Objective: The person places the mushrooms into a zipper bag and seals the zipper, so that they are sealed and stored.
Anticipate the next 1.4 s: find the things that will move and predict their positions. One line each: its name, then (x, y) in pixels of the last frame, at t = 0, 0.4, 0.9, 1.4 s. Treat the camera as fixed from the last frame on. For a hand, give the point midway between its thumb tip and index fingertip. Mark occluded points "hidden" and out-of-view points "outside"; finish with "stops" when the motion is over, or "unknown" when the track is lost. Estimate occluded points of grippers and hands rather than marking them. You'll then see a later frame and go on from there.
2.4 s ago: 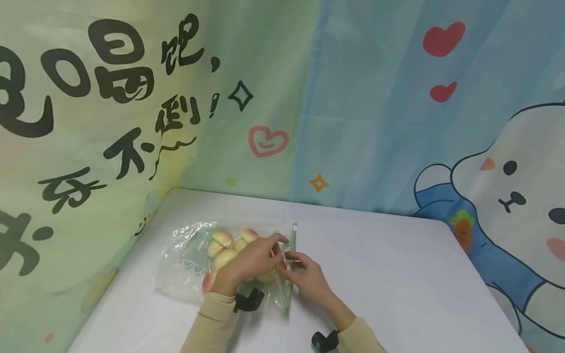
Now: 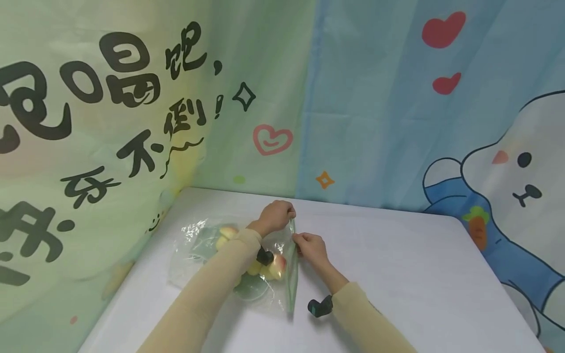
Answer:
right hand: (300, 235) (301, 250) (302, 271) (303, 296)

